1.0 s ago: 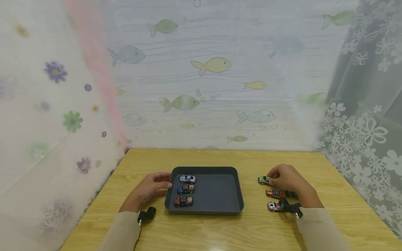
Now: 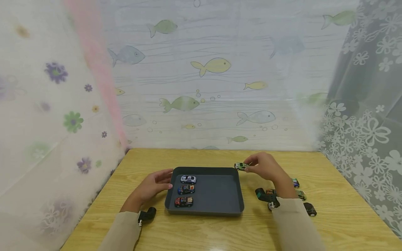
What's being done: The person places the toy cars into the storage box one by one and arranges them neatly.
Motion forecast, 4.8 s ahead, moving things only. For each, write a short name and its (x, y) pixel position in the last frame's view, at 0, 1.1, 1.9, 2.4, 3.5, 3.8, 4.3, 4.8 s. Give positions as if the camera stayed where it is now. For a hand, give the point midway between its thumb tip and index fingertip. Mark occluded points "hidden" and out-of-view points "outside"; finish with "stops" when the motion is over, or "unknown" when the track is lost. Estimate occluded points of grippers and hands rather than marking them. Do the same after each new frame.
green toy car: (242, 167) (220, 171) (215, 178) (214, 180) (210, 181) stops
right hand: (242, 167) (220, 171) (215, 177) (213, 178) (212, 178) (213, 175) (229, 169) (253, 175)

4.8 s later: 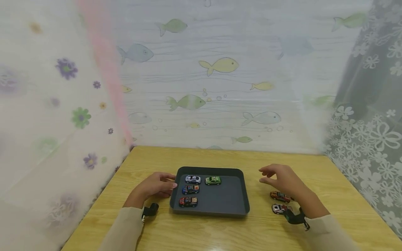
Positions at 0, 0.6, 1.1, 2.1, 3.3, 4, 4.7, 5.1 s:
red and orange toy car: (280, 197) (280, 197) (280, 197) (280, 197) (264, 183) (246, 179) (228, 184) (222, 186)
right hand: (258, 176) (273, 185) (276, 191) (275, 197) (261, 182) (243, 180) (226, 183) (219, 186)

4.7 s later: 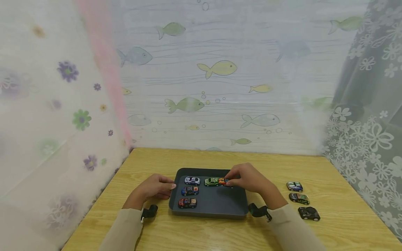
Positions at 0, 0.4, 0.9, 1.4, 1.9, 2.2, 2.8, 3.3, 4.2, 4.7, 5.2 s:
red and orange toy car: (226, 183) (220, 185) (216, 188) stops
right hand: (224, 182) (217, 185) (212, 187) (210, 189) (209, 190) (210, 189) (228, 187) (256, 192) (275, 198) (279, 208) (277, 210)

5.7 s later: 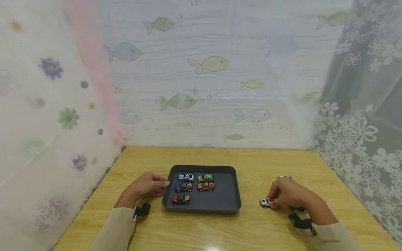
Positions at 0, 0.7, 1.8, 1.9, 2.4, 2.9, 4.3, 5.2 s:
white and red toy car: (269, 204) (258, 191) (228, 186) (226, 186) (214, 187) (208, 190) (206, 199) (207, 202)
right hand: (267, 204) (256, 192) (227, 188) (224, 188) (213, 189) (206, 191) (204, 197) (248, 178)

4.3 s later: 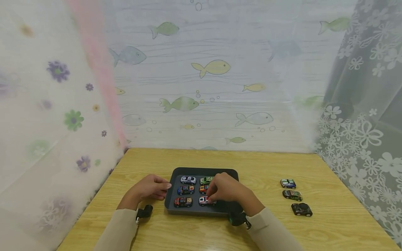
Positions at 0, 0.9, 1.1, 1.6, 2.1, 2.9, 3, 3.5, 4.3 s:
white, green and blue toy car: (288, 183) (288, 183) (288, 183) (288, 183) (290, 185) (290, 185) (290, 186) (288, 184) (275, 177)
right hand: (206, 200) (250, 181) (260, 179) (277, 178) (284, 181) (285, 182) (285, 182) (285, 182) (271, 176)

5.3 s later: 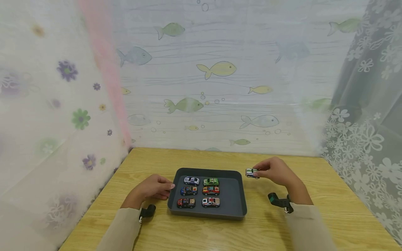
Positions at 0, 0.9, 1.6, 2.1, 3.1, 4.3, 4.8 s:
white, green and blue toy car: (253, 173) (236, 176) (231, 181) stops
right hand: (251, 173) (235, 175) (228, 179) (229, 181) (229, 181) (283, 187) (293, 196)

